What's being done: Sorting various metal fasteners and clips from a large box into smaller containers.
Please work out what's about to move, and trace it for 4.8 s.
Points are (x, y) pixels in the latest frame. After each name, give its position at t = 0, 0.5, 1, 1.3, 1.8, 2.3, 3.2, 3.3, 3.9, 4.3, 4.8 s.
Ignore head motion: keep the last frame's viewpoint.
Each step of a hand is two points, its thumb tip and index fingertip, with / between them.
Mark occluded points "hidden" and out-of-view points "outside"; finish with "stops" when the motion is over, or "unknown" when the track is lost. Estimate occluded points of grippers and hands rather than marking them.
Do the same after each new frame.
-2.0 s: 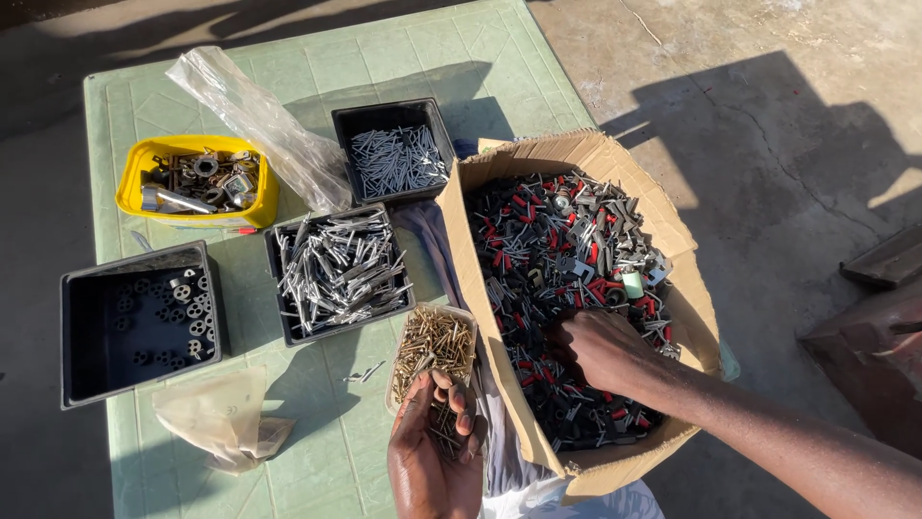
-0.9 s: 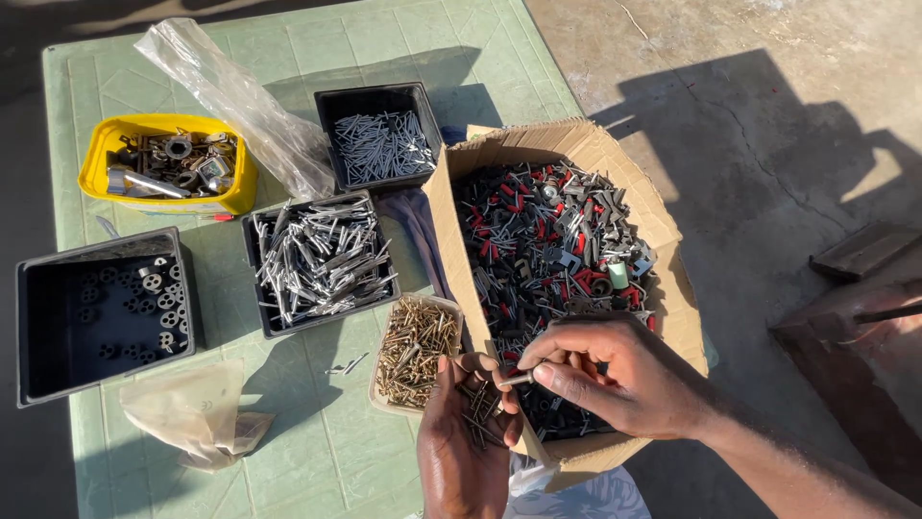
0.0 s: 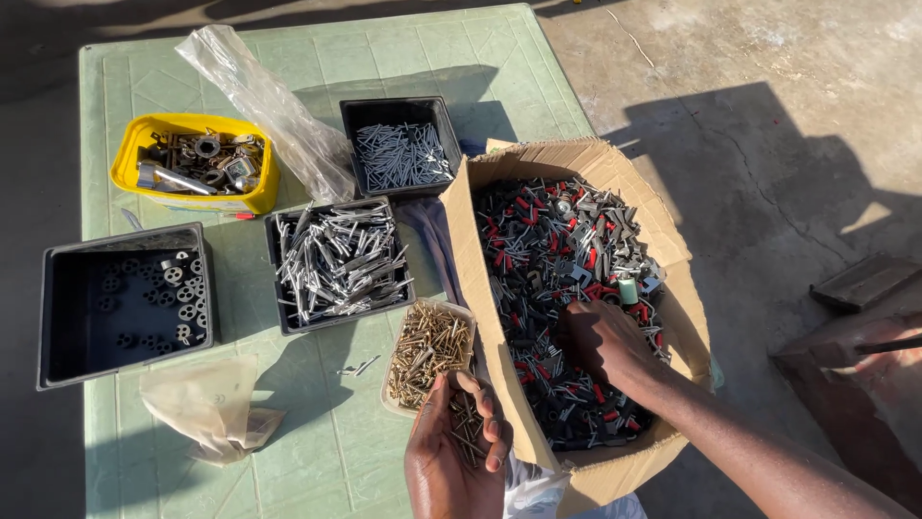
handful of brass screws: (465, 424) (469, 420) (468, 421) (470, 419) (478, 425) (471, 428) (471, 426) (470, 427) (477, 425) (465, 428) (442, 488)
left hand: (442, 381)/(473, 395) (450, 378)/(475, 389) (454, 374)/(475, 391) (456, 373)/(481, 383) (465, 378)/(487, 399) (458, 380)/(479, 404) (456, 381)/(477, 402) (455, 381)/(477, 397) (444, 374)/(488, 390) (444, 381)/(470, 388) (474, 466)/(473, 479)
right hand: (586, 335)/(588, 342) (578, 333)/(588, 331) (584, 316)/(590, 318) (571, 327)/(564, 332) (574, 343)/(584, 347) (576, 340)/(585, 343) (560, 345)/(562, 355) (560, 339)/(563, 351) (524, 394)/(522, 385) (644, 303)/(636, 304) (618, 352)/(613, 329)

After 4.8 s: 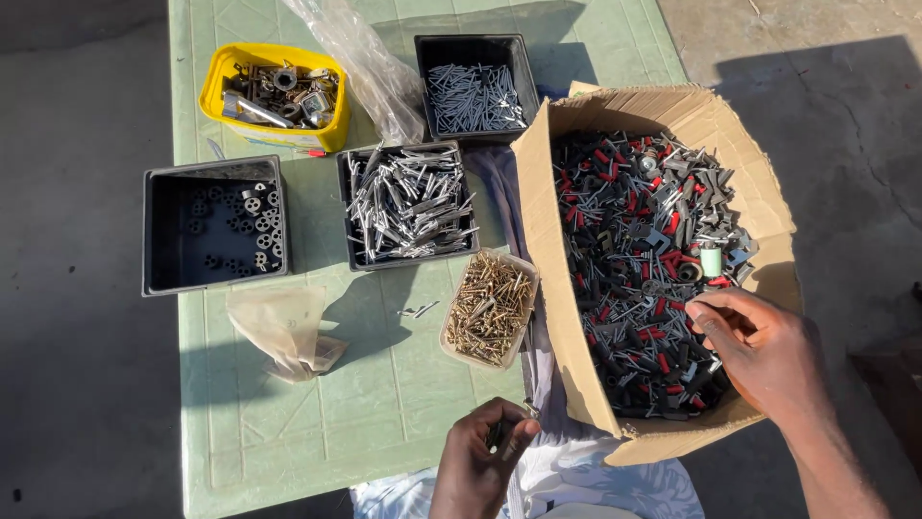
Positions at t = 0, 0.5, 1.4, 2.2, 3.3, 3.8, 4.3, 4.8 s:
handful of brass screws: (497, 434) (495, 386) (492, 285) hidden hidden hidden hidden hidden
left hand: (531, 418)/(528, 430) (531, 412)/(527, 411) (478, 249)/(496, 266) (533, 239)/(549, 253) (577, 387)/(574, 351) (578, 396)/(576, 365) (592, 392)/(592, 370) (578, 394)/(584, 373)
right hand: (696, 324)/(693, 299) (692, 337)/(684, 302) (694, 336)/(685, 306) (695, 335)/(688, 304) (693, 313)/(688, 284) (694, 310)/(668, 277) (687, 318)/(664, 293) (677, 307)/(665, 310)

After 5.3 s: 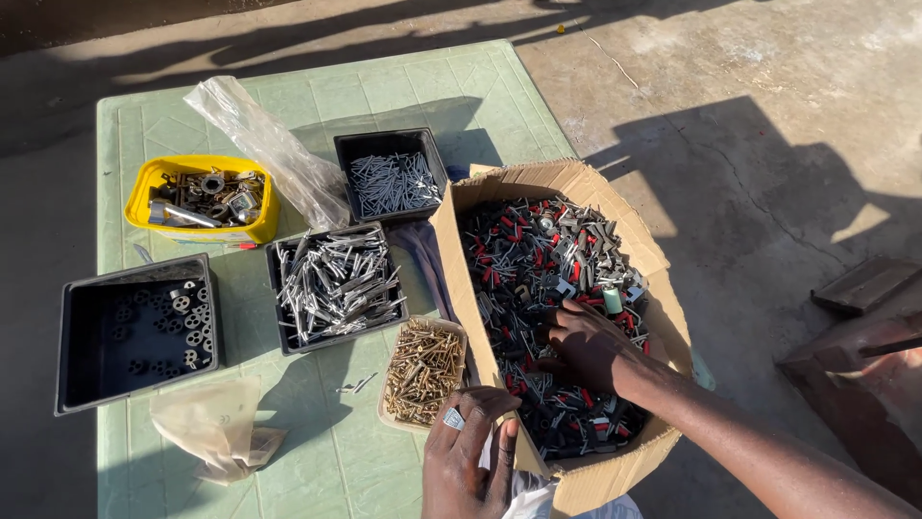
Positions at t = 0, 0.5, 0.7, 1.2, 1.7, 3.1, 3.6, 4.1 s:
brass screw: hidden hidden hidden (555, 364) (536, 337) hidden hidden hidden
left hand: (509, 422)/(519, 407) (497, 403)/(513, 399) (483, 403)/(500, 401) (538, 393)/(533, 352) (518, 386)/(510, 356) (535, 451)/(541, 429) stops
right hand: (536, 365)/(563, 356) (529, 367)/(535, 367) (540, 364)/(546, 365) (580, 372)/(565, 359) (555, 342)/(556, 343) (549, 320)/(550, 338) (560, 325)/(556, 335) (547, 371)/(569, 386)

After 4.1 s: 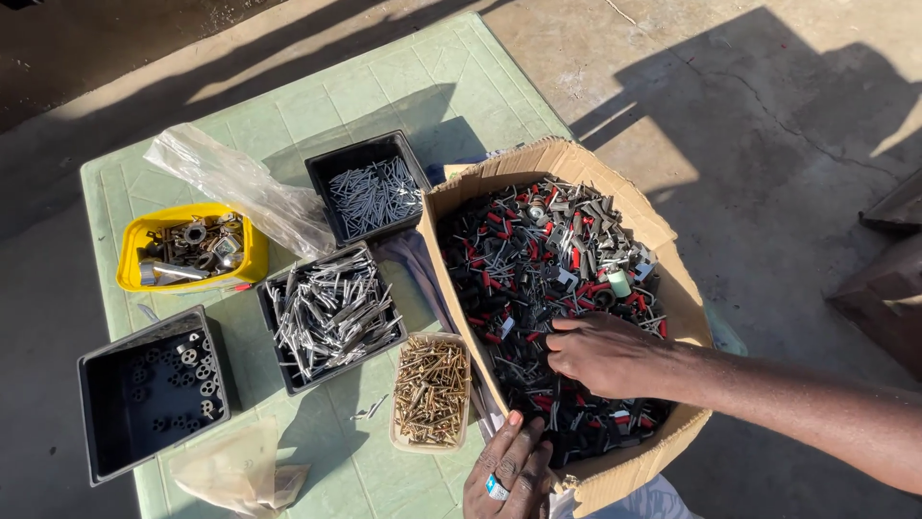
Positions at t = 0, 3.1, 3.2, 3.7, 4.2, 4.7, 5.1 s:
right hand: (560, 363)/(585, 375) (583, 329)/(588, 339) (577, 334)/(572, 335) (644, 320)/(620, 324) (563, 359)/(573, 367) (533, 364)/(570, 365) (543, 350)/(557, 355)

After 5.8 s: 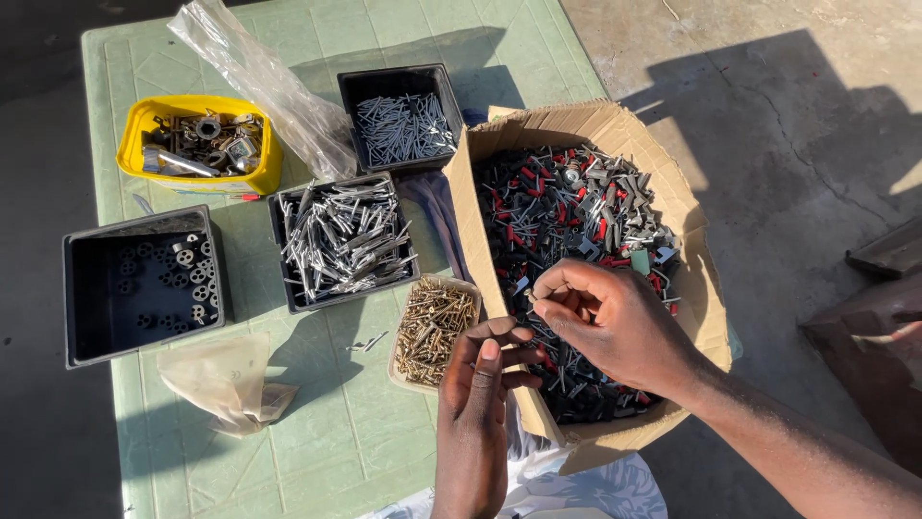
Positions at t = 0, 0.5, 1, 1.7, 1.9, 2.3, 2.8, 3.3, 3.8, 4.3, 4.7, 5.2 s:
small brass screw: (530, 296) (511, 357) hidden hidden hidden hidden hidden hidden hidden hidden hidden hidden
flat notched metal plate: hidden hidden hidden (648, 286) (631, 311) (623, 334) (608, 360) (592, 346) (577, 333) (563, 320) hidden hidden
left hand: (488, 343)/(516, 331) (478, 348)/(508, 338) (466, 382)/(465, 367) (513, 385)/(523, 385) (587, 377)/(560, 330) (584, 366)/(584, 352) (548, 350)/(519, 327) (529, 347)/(487, 305) stops
right hand: (538, 306)/(543, 315) (545, 316)/(539, 315) (656, 261)/(648, 265) (661, 271)/(648, 273) (659, 288)/(645, 296) (653, 317)/(633, 305) (593, 333)/(590, 300) (548, 232)/(539, 214) (549, 220)/(553, 235) (602, 288)/(588, 288) (540, 237)/(540, 244) (587, 307)/(593, 322)

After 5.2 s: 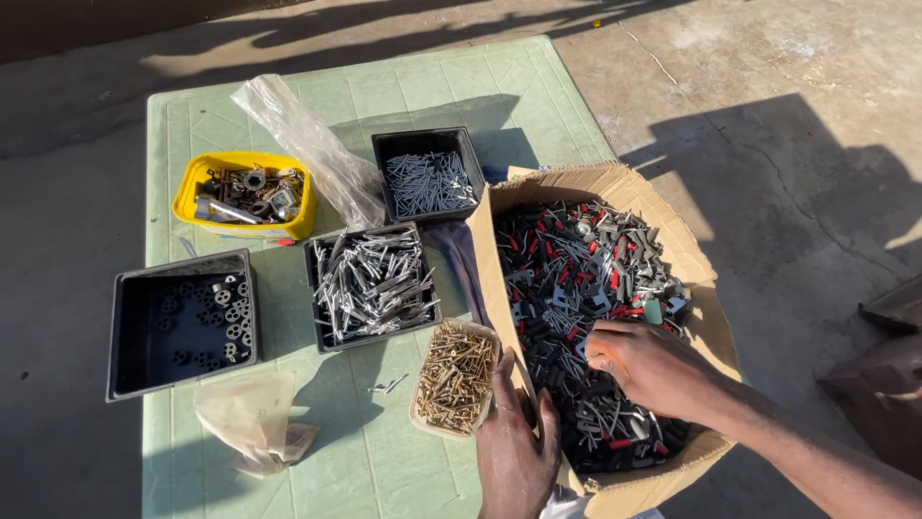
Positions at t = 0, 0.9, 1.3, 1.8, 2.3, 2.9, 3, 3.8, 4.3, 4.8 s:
small red clip: hidden hidden hidden hidden hidden hidden hidden hidden (674, 407) (639, 428)
left hand: (544, 399)/(511, 356) (543, 399)/(517, 356) (543, 397)/(516, 355) (540, 397)/(513, 355) (541, 397)/(514, 354) (542, 397)/(515, 354) (542, 398)/(513, 354) (539, 396)/(568, 385) (606, 399)/(612, 407) (626, 430)/(628, 422)
right hand: (603, 357)/(610, 371) (566, 300)/(567, 303) (560, 325)/(556, 334) (637, 363)/(641, 379) (559, 321)/(554, 324) (595, 406)/(618, 407) (608, 438)/(616, 431) (612, 410)/(592, 404) (677, 375)/(633, 332) (662, 417)/(644, 403)

